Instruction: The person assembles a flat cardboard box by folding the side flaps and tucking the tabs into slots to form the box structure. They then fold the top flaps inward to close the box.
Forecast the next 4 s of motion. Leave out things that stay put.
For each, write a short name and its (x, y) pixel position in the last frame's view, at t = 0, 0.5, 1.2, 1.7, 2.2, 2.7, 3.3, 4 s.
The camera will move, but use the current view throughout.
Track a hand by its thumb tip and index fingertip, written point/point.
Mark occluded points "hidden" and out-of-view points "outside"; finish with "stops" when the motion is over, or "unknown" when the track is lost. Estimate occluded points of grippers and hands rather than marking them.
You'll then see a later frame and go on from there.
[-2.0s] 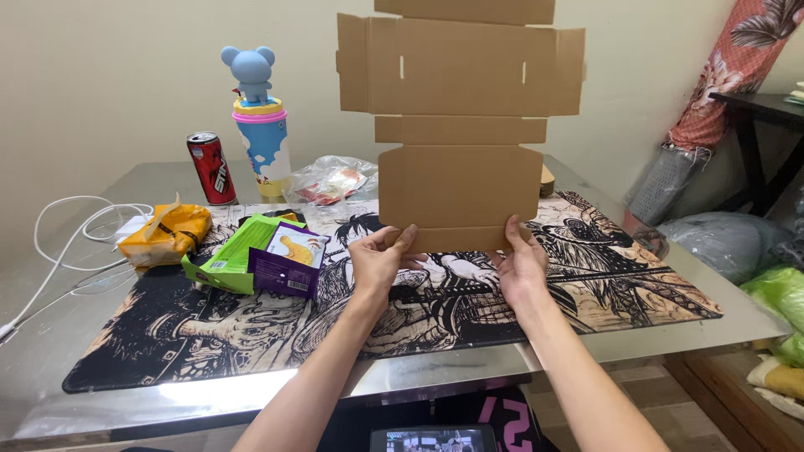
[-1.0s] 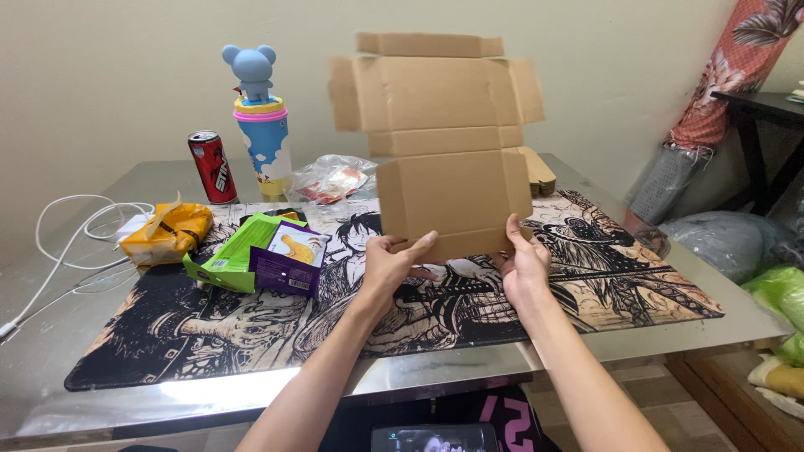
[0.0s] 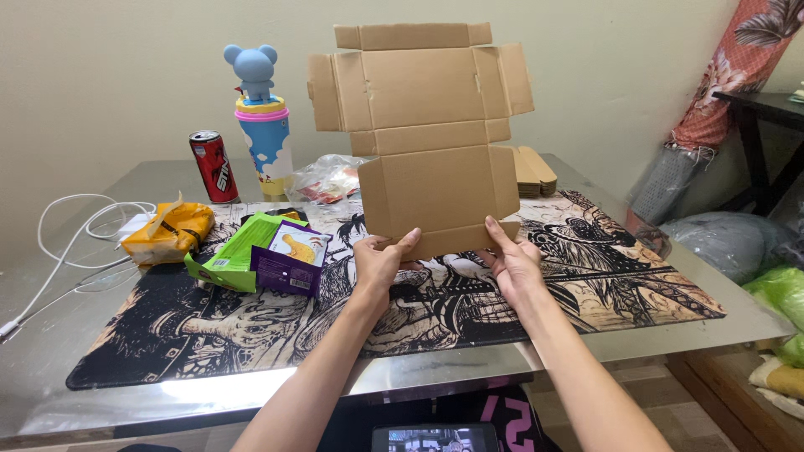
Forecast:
brown cardboard box blank: (430, 129) (429, 134) (436, 132) (431, 144) (446, 128) (417, 143) (404, 147) (385, 159)
left hand: (422, 229)/(410, 240) (420, 230)/(409, 239) (433, 234)/(420, 236) (418, 228)/(410, 233) (428, 233)/(419, 231) (447, 256)/(438, 247) (429, 235)/(422, 241) (423, 233)/(409, 229)
right hand: (487, 218)/(492, 224) (474, 228)/(480, 228) (480, 226)/(490, 219) (484, 224)/(493, 221) (464, 237)/(474, 219) (476, 223)/(479, 223) (446, 254)/(450, 236) (455, 243)/(461, 232)

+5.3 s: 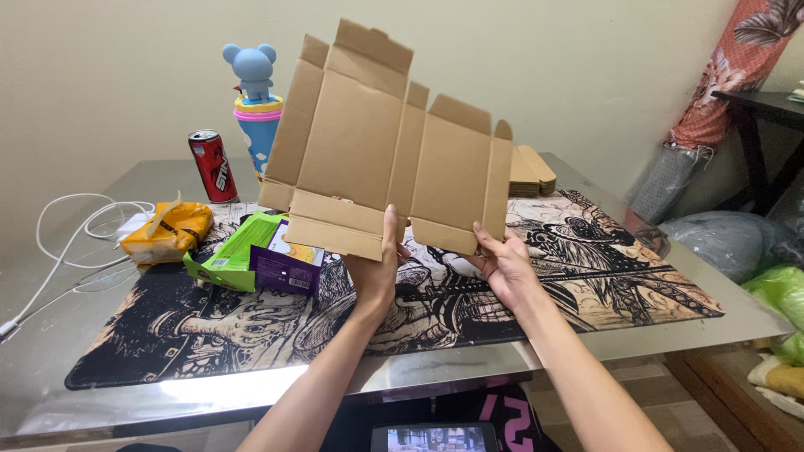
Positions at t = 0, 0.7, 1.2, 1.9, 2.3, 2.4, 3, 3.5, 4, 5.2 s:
brown cardboard box blank: (396, 156) (462, 229) (464, 229) (421, 179) (433, 192) (426, 197) (426, 199) (451, 190) (433, 205) (426, 206)
left hand: (394, 219)/(392, 228) (344, 214)/(390, 236) (405, 282)/(410, 270) (378, 264)/(377, 256) (386, 288)/(379, 269) (388, 287)/(379, 272) (383, 282)/(385, 280) (371, 258)/(404, 267) (396, 295)/(400, 281) (406, 304)/(404, 281)
right hand: (477, 227)/(483, 223) (550, 198)/(554, 204) (553, 159)/(561, 160) (493, 286)/(499, 281) (527, 264)/(531, 261) (527, 260)/(529, 265) (504, 269)/(486, 271) (522, 261)/(512, 256) (509, 265)/(496, 265) (548, 247)/(515, 246)

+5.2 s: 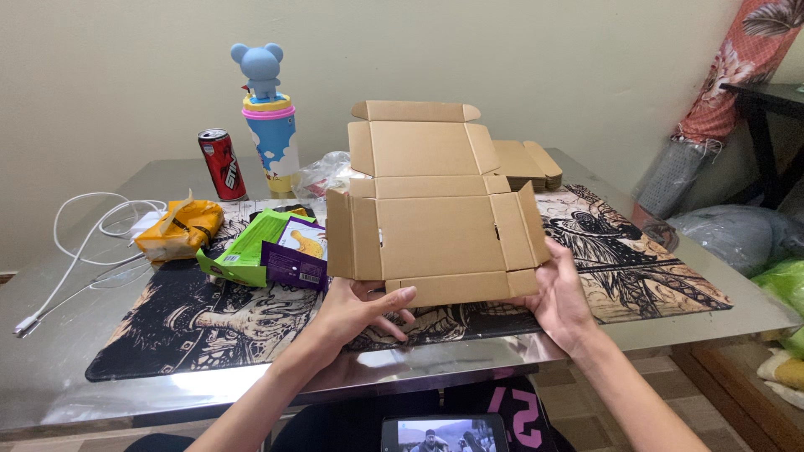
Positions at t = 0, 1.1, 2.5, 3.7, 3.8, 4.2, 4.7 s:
brown cardboard box blank: (432, 201) (437, 204) (447, 207) (431, 215) (431, 215) (426, 213) (423, 212)
left hand: (414, 297)/(411, 276) (424, 322)/(424, 299) (369, 254)/(402, 248) (380, 262)/(384, 262) (380, 261)/(385, 260) (376, 262)/(376, 246) (371, 255)/(366, 245)
right hand: (553, 241)/(521, 240) (502, 261)/(503, 238) (514, 253)/(512, 244) (497, 269)/(497, 248) stops

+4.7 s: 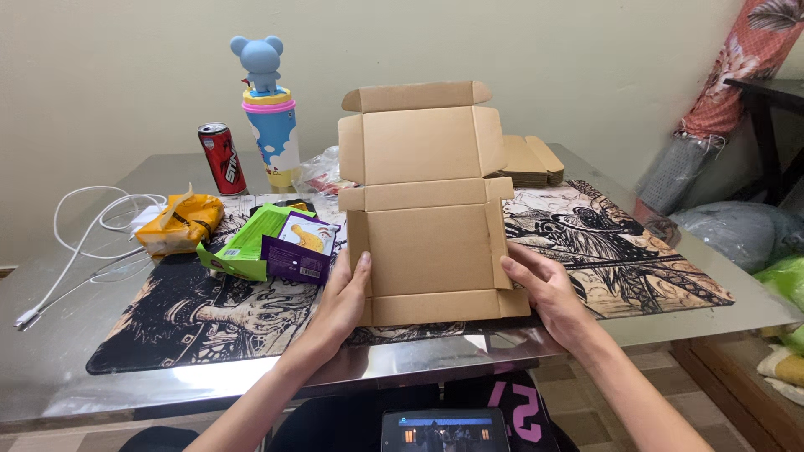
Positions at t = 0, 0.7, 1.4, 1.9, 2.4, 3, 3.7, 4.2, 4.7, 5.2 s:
brown cardboard box blank: (425, 207) (431, 208) (425, 206) (422, 209) (426, 211) (432, 216) (436, 228) (437, 232) (438, 233) (443, 241)
left hand: (372, 250)/(367, 240) (358, 253)/(372, 259) (378, 253)/(373, 255) (379, 255)/(372, 257) (380, 255)/(386, 251) (372, 250)/(394, 256) (385, 262)/(392, 254) (400, 274)/(393, 254) (400, 278)/(395, 261) (405, 284)/(400, 265)
right hand: (500, 265)/(498, 245) (496, 279)/(496, 250) (496, 268)/(497, 241) (482, 274)/(498, 228) (478, 300)/(494, 231) (495, 269)/(497, 236) (492, 283)/(510, 229) (493, 284)/(519, 225) (503, 266)/(516, 224) (501, 262)/(504, 224)

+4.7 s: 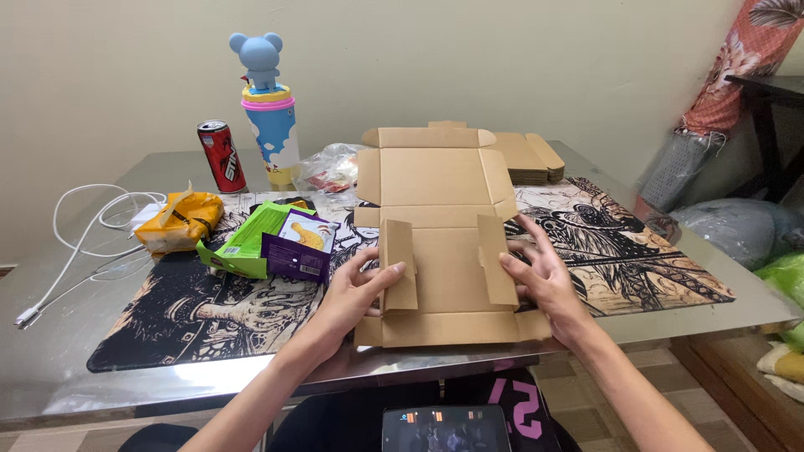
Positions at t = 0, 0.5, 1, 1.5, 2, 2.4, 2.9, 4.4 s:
brown cardboard box blank: (438, 230) (444, 238) (444, 242) (442, 240) (441, 249) (447, 255) (448, 258) (449, 276)
left hand: (401, 275)/(396, 258) (406, 281)/(401, 262) (406, 282)/(401, 261) (401, 282)/(380, 249) (402, 287)/(390, 239) (404, 288)/(395, 250) (400, 283)/(396, 251) (390, 275)/(369, 251)
right hand: (504, 263)/(517, 221) (502, 259)/(504, 221) (499, 264)/(500, 224) (513, 251)/(528, 230) (513, 250)/(514, 238) (510, 252)/(519, 235) (518, 243)/(522, 230) (520, 263)/(528, 231)

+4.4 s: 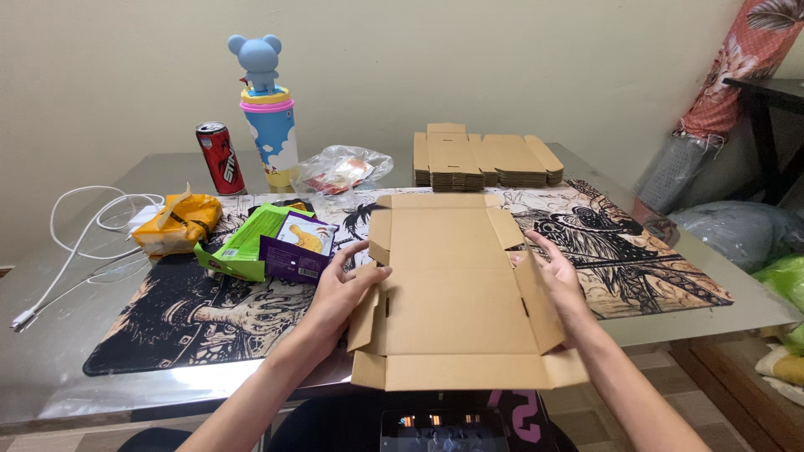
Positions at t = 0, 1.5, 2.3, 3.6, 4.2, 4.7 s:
brown cardboard box blank: (448, 279) (439, 288) (442, 298) (452, 292) stops
left hand: (390, 277)/(369, 253) (374, 264)/(381, 245) (378, 275)/(385, 249) (365, 266)/(369, 244) (371, 261)/(390, 242) (369, 260)/(386, 251)
right hand: (520, 266)/(528, 233) (504, 276)/(508, 229) (505, 265)/(503, 232) (529, 266)/(523, 243) (523, 261)/(518, 242) (541, 268)/(534, 259)

